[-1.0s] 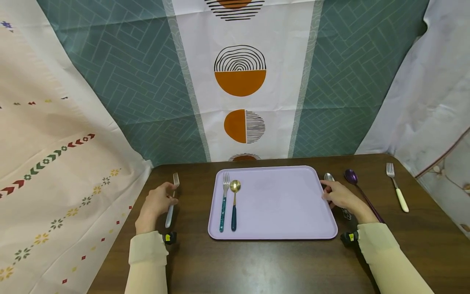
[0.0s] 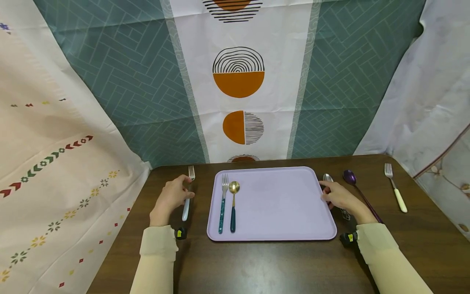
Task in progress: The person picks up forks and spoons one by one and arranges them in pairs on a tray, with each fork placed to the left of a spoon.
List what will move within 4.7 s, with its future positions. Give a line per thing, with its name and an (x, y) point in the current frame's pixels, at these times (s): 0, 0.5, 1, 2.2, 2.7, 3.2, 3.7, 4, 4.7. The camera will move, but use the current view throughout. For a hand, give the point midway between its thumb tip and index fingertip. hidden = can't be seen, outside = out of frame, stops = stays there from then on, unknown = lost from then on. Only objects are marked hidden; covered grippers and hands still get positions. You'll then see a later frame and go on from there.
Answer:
fork with light blue handle: (189, 194) (196, 191) (204, 189) (220, 188) (224, 188) (232, 187) (241, 191) (245, 193) (254, 199)
left hand: (189, 188) (197, 186) (205, 184) (223, 182) (226, 181) (234, 182) (243, 185) (247, 188) (255, 195)

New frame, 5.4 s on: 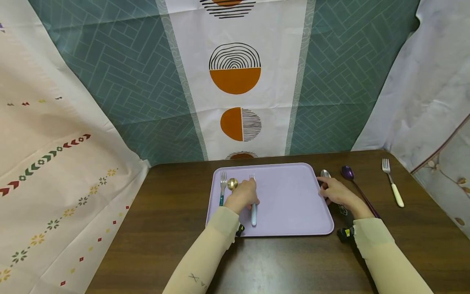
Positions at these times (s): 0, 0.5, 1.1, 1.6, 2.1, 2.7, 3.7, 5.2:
left hand: (253, 194) (253, 193) (253, 195) (253, 194) (252, 188) (243, 176) (216, 176) (211, 190)

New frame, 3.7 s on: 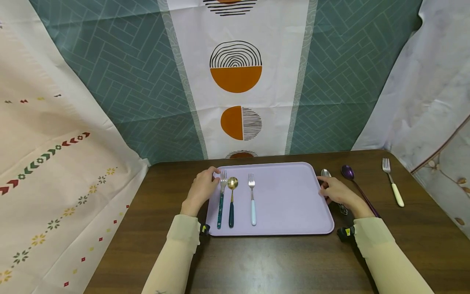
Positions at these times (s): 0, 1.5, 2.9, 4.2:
left hand: (217, 176) (211, 189) stops
right hand: (317, 186) (317, 186) (328, 179) (331, 186)

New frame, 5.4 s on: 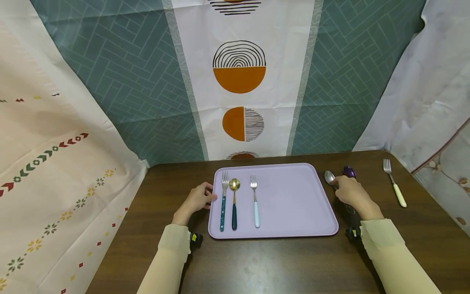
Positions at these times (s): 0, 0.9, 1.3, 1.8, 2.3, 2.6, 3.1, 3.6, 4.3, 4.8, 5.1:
ornate silver spoon: (340, 192) (334, 188) (326, 187) (312, 188) (308, 189) (297, 192) (293, 192) (287, 193) (280, 194) (276, 195) (273, 197)
right hand: (336, 187) (328, 184) (321, 184) (306, 186) (302, 187) (293, 189) (288, 189) (282, 189) (274, 192) (269, 192) (268, 193)

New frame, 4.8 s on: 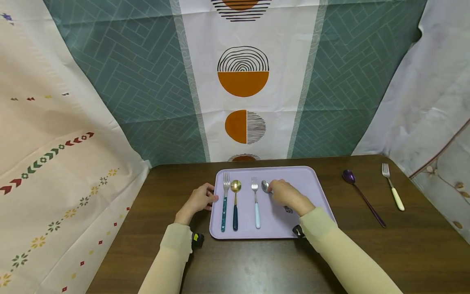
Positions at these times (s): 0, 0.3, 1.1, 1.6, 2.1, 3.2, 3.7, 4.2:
ornate silver spoon: (276, 197) (274, 199) (268, 202) stops

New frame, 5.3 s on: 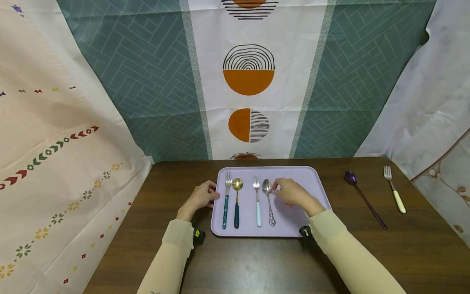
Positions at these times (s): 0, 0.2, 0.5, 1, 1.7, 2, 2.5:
right hand: (274, 192) (277, 190) (281, 188) (292, 184) (308, 181) (318, 179) (337, 176)

